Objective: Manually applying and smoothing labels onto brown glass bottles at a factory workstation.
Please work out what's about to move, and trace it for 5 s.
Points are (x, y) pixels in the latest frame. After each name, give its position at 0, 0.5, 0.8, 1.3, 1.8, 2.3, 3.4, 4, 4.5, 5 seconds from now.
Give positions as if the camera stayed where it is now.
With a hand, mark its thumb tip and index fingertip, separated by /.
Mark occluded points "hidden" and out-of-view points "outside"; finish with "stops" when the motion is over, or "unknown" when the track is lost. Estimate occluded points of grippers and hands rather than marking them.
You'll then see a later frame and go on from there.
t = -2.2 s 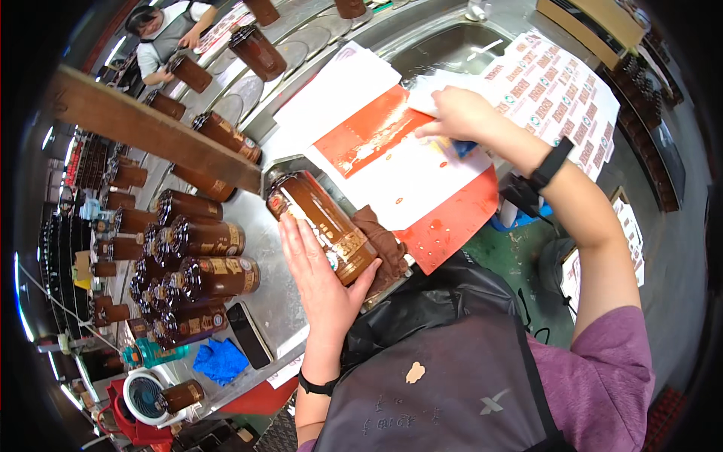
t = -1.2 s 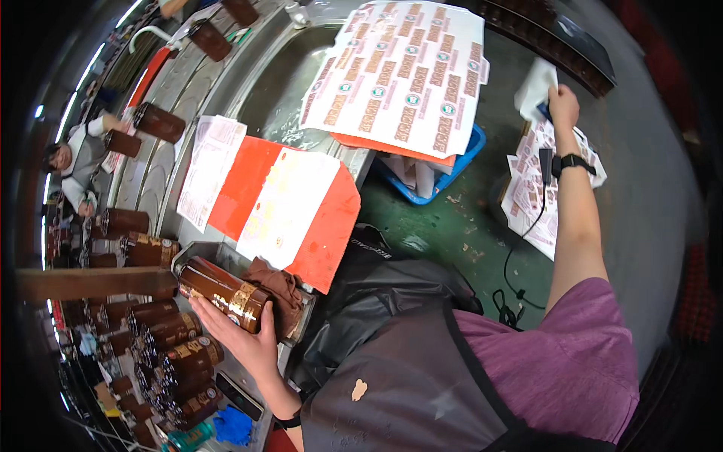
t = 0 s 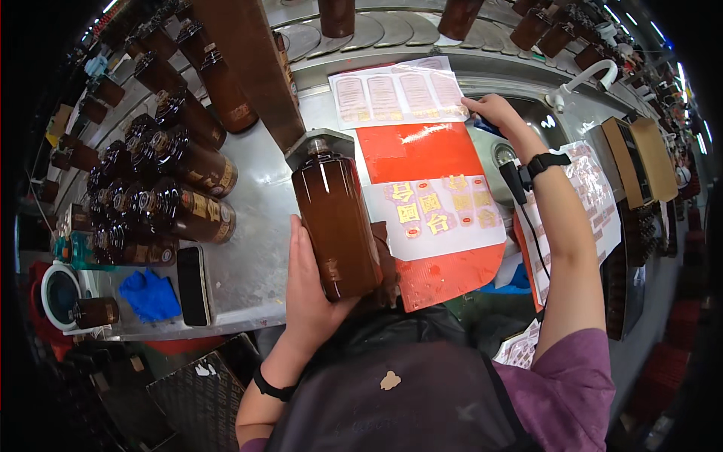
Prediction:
blue squeegee card: (474, 113) (495, 121) (537, 154) (563, 174) (407, 199) (391, 187) (396, 203) (396, 201) (403, 226) (396, 222)
clear label with gold text: (445, 93) (468, 99) (504, 126) (288, 245) (313, 246) (328, 227) (336, 220) stops
left hand: (360, 285)/(304, 224) (362, 283)/(309, 214) (362, 281)/(303, 210) (356, 279)/(300, 208) (375, 288)/(301, 199) (361, 234)/(300, 184) (335, 217)/(317, 185) (321, 174)/(316, 158) (344, 234)/(326, 196) (337, 235)/(324, 199)
right hand: (462, 101)/(473, 114) (476, 106)/(477, 111) (526, 133)/(529, 134) (497, 123)/(486, 120) (335, 195)/(345, 182) (334, 173)/(336, 154) (336, 165)/(344, 154) (343, 163)/(345, 155) (344, 198)/(352, 165) (336, 187)/(341, 157)

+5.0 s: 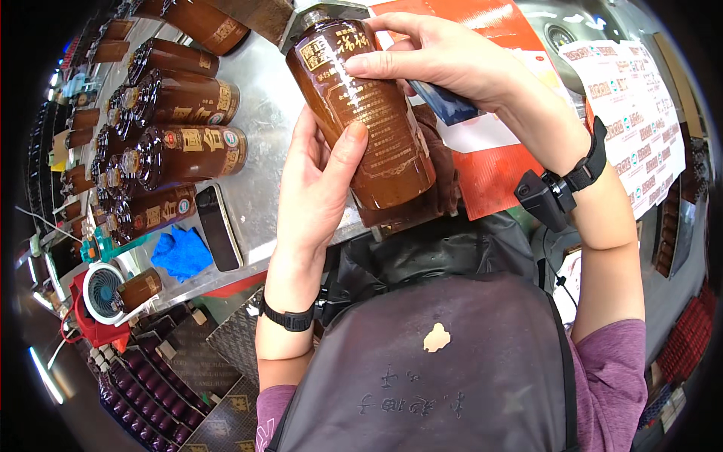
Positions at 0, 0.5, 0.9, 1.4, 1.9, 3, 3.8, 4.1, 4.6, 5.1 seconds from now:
blue squeegee card: (445, 103) (448, 91) (447, 77) (446, 79) (443, 76) (453, 60) (343, 51) outside (390, 159) (447, 20)
clear label with gold text: (366, 107) (366, 106) (373, 102) (376, 101) (376, 104) (375, 104) (383, 110) (379, 96) (364, 99) (360, 106)
left hand: (362, 126)/(341, 87) (365, 117)/(348, 81) (336, 91)/(352, 75) (333, 65)/(346, 53) (313, 50)/(342, 46) (336, 88)/(329, 61) (415, 194)/(313, 103) (414, 185)/(310, 100) (398, 188)/(306, 101) (398, 196)/(305, 106)
right hand: (349, 63)/(354, 35) (350, 57)/(345, 40) (349, 45)/(365, 34) (352, 45)/(365, 35) (357, 37)/(363, 40) (398, 5)/(384, 25) (343, 10)/outside outside (442, 162)/(406, 158) (430, 81)/(412, 59)

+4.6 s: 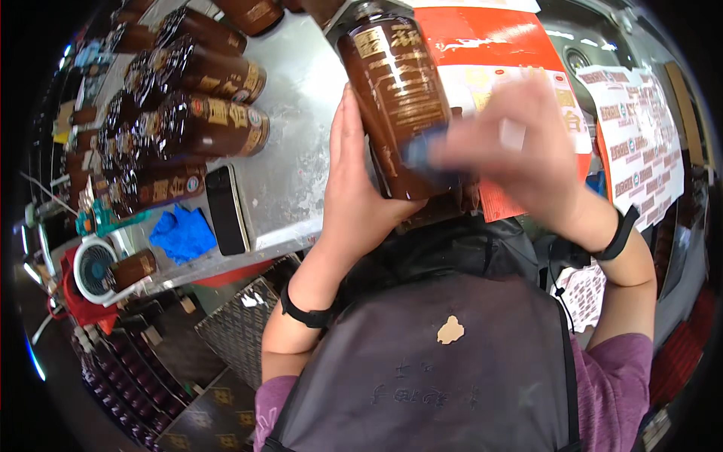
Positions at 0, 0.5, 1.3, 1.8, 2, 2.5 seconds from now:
brown glass bottle: (399, 107) (400, 107) (410, 100) (407, 104) (408, 105) (415, 101)
blue squeegee card: (432, 155) (498, 37) (387, 148) (442, 60) (453, 237) (501, 94)
clear label with gold text: (404, 96) (398, 102) (426, 82) (428, 94) (428, 94) (436, 91)
left hand: (423, 186)/(349, 89) (422, 194)/(345, 94) (443, 185)/(359, 92) (444, 180)/(348, 89) (436, 202)/(352, 83) (382, 4)/(400, 25)
right hand: (477, 164)/(451, 155) (476, 89)/(462, 66) (431, 115)/(394, 104) (465, 100)/(445, 81) (482, 204)/(454, 196) (499, 89)/(498, 68)

